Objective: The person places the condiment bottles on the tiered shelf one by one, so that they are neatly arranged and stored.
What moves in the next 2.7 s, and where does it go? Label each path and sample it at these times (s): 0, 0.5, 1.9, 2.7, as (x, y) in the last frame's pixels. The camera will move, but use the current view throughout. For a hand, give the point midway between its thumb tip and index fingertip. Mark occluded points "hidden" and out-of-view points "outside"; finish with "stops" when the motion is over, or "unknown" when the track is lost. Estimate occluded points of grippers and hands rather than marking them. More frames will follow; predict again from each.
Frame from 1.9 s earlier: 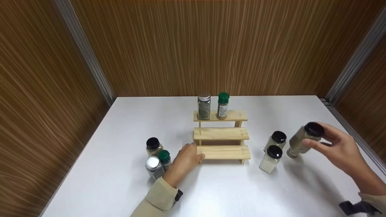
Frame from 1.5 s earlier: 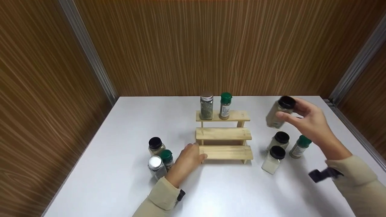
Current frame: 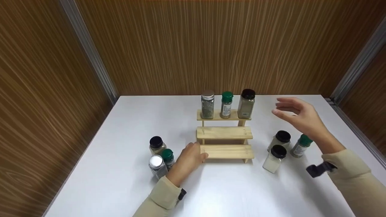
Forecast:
green-capped spice bottle: (302, 145) (302, 145) (272, 115) (212, 121)
right hand: (278, 104) (303, 129) (274, 109) (213, 116)

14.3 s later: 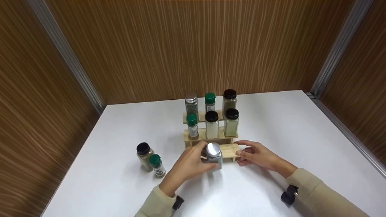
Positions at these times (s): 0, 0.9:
silver-capped jar of gray seasoning: (214, 156) (230, 143)
left hand: (218, 156) (234, 140)

